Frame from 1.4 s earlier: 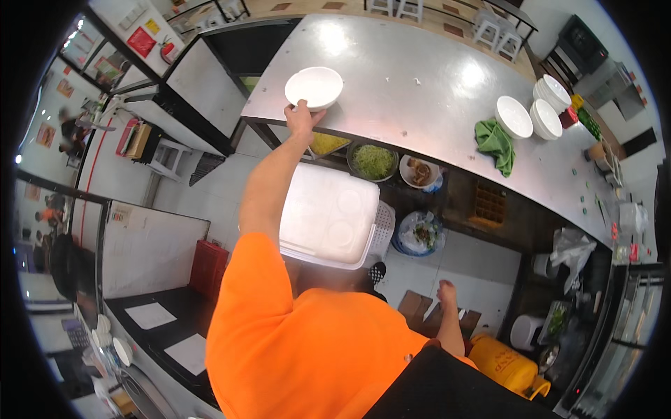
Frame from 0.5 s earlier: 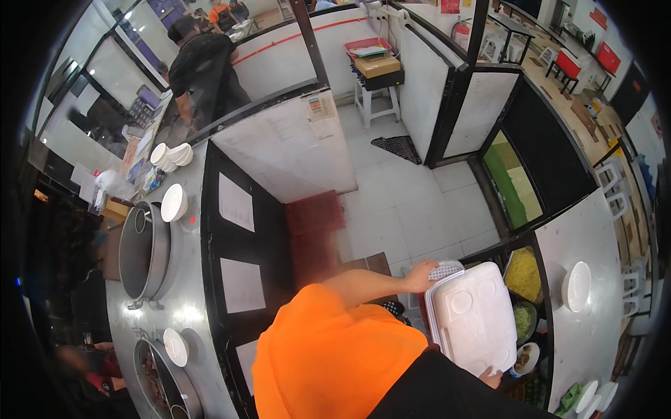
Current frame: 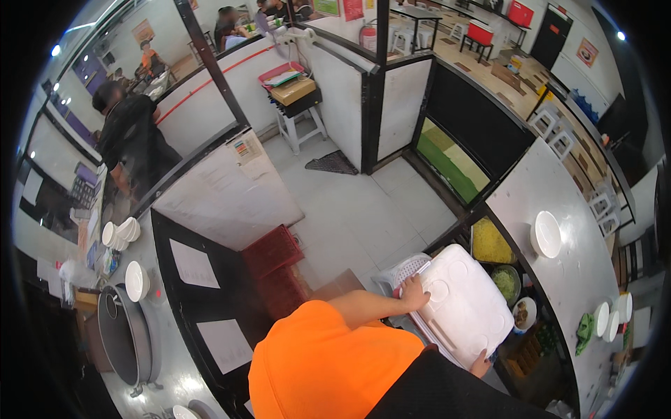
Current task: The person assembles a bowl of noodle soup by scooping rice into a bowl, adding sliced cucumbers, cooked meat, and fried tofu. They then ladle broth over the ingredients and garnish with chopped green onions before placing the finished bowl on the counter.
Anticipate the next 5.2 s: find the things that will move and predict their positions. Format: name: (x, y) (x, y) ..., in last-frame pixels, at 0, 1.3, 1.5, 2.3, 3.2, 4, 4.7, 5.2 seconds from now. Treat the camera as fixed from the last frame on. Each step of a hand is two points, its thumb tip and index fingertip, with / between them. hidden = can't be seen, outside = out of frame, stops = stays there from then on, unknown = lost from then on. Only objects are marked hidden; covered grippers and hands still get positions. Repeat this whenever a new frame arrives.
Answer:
white cooler lid: (464, 304) (508, 276) (508, 276) (508, 276) (508, 276) (508, 276) (523, 281) (480, 330)
pink rice scoop: hidden (436, 314) (433, 308) (417, 286) (409, 317) (547, 240) (473, 327) hidden
left hand: (428, 295)/(415, 275) (420, 275)/(417, 262) (420, 276)/(418, 262) (422, 276)/(420, 263) (421, 278)/(419, 265) (417, 276)/(414, 264) (544, 275)/(556, 260) (477, 355)/(478, 348)
right hand: (486, 349)/(486, 357) (440, 323)/(443, 321) (432, 316)/(438, 308) (423, 281)/(422, 284) (412, 310)/(414, 316) (563, 235)/(561, 237) (465, 317)/(469, 311) outside

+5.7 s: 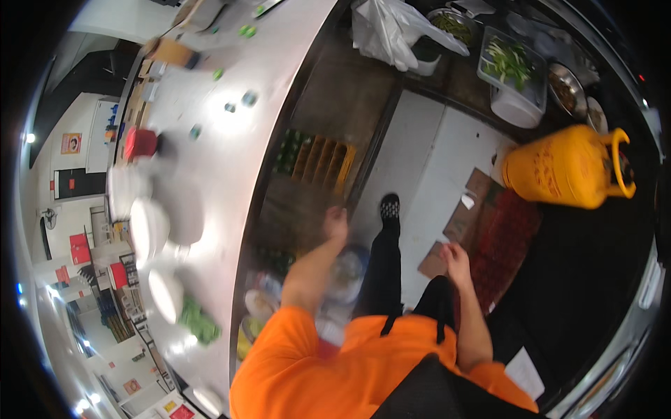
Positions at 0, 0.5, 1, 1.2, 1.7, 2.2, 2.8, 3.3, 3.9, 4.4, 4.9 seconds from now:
green soda bottle: hidden hidden (325, 136) (373, 146) (139, 184) (163, 178) (176, 183) (167, 183) (159, 169) (187, 187) (411, 353)
flat metal bottle opener: hidden hidden (278, 4) (278, 4) (278, 4) (236, 30) (218, 50) (88, 186) (104, 187) (159, 184) (205, 183)
green bottle cap: hidden hidden hidden (344, 147) (132, 199) (140, 181) (155, 189) hidden hidden hidden (212, 166)
left hand: (343, 208)/(336, 207) (305, 134)/(296, 133) (324, 144)/(314, 145) (348, 143)/(336, 141) (141, 183)/(120, 185) (147, 169)/(137, 172) (169, 165)/(169, 173) (167, 159)/(170, 168) (159, 153)/(156, 164) (178, 171)/(177, 181) (398, 345)/(397, 352)
right hand: (447, 246)/(445, 243) (469, 232)/(468, 233) (450, 137)/(446, 136) (434, 90)/(422, 84) (288, 13)/(274, 6) (255, 41)/(238, 37) (227, 61)/(216, 62) (129, 191)/(125, 183) (133, 189)/(134, 178) (195, 160)/(191, 160) (216, 180)/(201, 172)

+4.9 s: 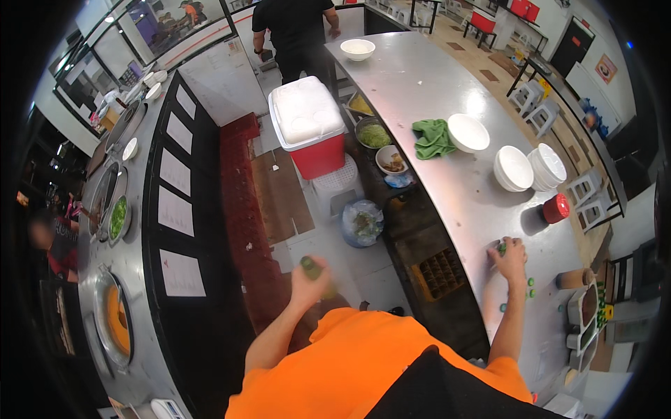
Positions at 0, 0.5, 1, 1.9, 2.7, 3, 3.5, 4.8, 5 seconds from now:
white bowl: (358, 49) (358, 49) (358, 49) (344, 60) (138, 128) (133, 135) stops
green soda bottle: (316, 273) (241, 243) (204, 223) (170, 142) (131, 158) (132, 164) (157, 183) (153, 173) (143, 170)
left hand: (327, 270)/(323, 266) (245, 238)/(241, 238) (205, 216)/(202, 218) (173, 136)/(171, 137) (133, 152)/(131, 154) (133, 164)/(130, 165) (157, 184)/(154, 187) (148, 180)/(150, 183) (140, 173)/(141, 176)
right hand: (493, 243)/(505, 236) (348, 179)/(349, 178) (385, 63)/(389, 69) (353, 68)/(357, 69) (155, 121)/(156, 127) (145, 127)/(150, 132) (101, 160)/(101, 162) (103, 174)/(102, 176) (104, 181)/(104, 184)

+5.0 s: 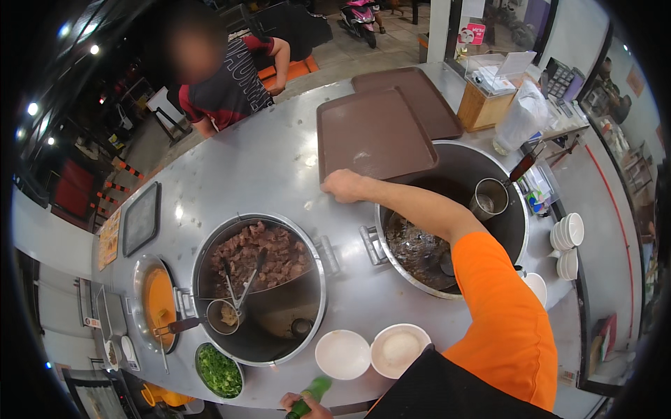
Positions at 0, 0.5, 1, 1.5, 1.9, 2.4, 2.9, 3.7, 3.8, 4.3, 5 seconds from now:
white bowl: (401, 350) (401, 350) (401, 350) (401, 350) (400, 343) (415, 313) (330, 152) (320, 160) stops
green soda bottle: (310, 396) (312, 398) (308, 387) (304, 383) (304, 387) (269, 368) (292, 167) (275, 165) (270, 156) (294, 198) (294, 198)
brown serving tray: (374, 135) (309, 165) (318, 187) stops
left hand: (307, 388)/(303, 391) (310, 391)/(305, 394) (308, 386)/(296, 388) (308, 383)/(293, 380) (302, 397)/(290, 392) (271, 373)/(253, 362) (288, 148)/(276, 155) (282, 145)/(265, 143) (287, 146)/(271, 145) (361, 221)/(347, 165) (482, 383)/(495, 378)
right hand: (336, 192)/(330, 191) (319, 219)/(316, 210) (350, 230)/(348, 224) (456, 372)/(456, 367) (424, 345)/(419, 334) (453, 303)/(439, 296) (346, 152)/(345, 154) (478, 399)/(460, 402) (461, 413)/(446, 416) (406, 401)/(400, 397) outside

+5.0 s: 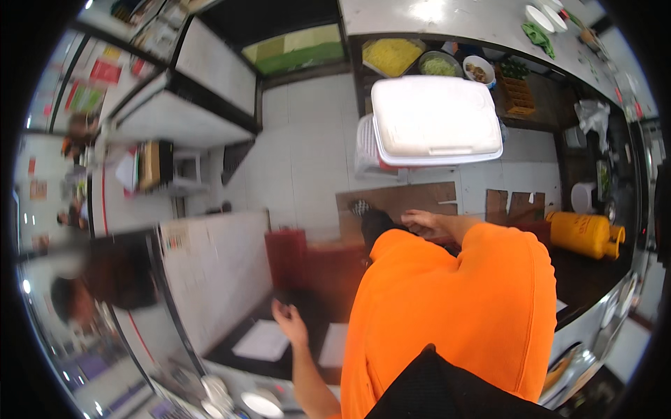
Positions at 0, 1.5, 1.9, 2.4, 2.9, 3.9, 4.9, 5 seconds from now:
large white bowl: hidden (416, 10) (432, 21) (364, 44) (270, 98) (470, 308) (487, 364) (486, 366)
left hand: (293, 310)/(275, 302) (268, 140)/(264, 136) (286, 112)/(287, 110) (270, 110)/(271, 108) (271, 80)/(275, 101) (482, 281)/(481, 282) (502, 350)/(496, 345) (501, 351)/(495, 345)
right hand: (399, 226)/(398, 223) (409, 18)/(415, 13) (429, 26)/(433, 26) (421, 28)/(427, 31) (271, 106)/(275, 107) (440, 414)/(441, 409) outside outside

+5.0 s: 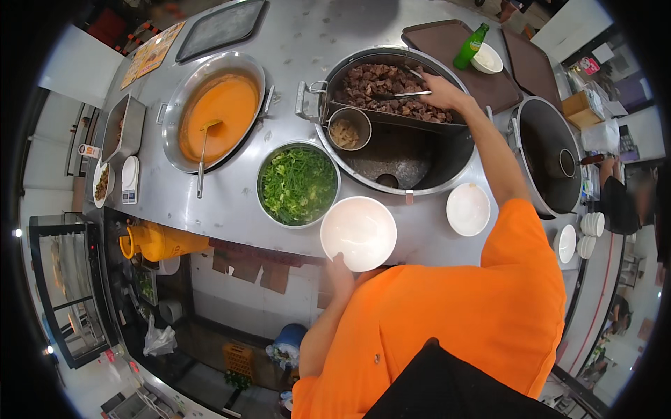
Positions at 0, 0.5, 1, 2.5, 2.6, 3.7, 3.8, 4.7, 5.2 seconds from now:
large white bowl: (358, 234) (359, 232) (360, 228) (367, 223) (366, 224) (364, 222) (366, 221) (290, 255) (160, 236)
metal tongs with black tips: (411, 88) (411, 93) (403, 94) (391, 224) (392, 222) (432, 105) (435, 125) (286, 227) (161, 199)
cooked meat pieces: hidden hidden hidden (369, 245) (371, 237) (368, 230) (368, 230) (300, 259) (169, 239)
left hand: (338, 253)/(341, 249) (338, 250)/(344, 250) (332, 241)/(341, 238) (336, 244)/(343, 237) (338, 246)/(344, 238) (363, 247)/(357, 239) (363, 246)/(358, 237) (295, 281)/(295, 271) (165, 256)/(168, 250)
right hand: (424, 97)/(423, 78) (418, 102)/(414, 88) (413, 103)/(409, 90) (417, 222)/(402, 210) (424, 223)/(408, 209) (464, 119)/(455, 102) (466, 139)/(455, 119) (324, 225)/(298, 206) (172, 215)/(173, 195)

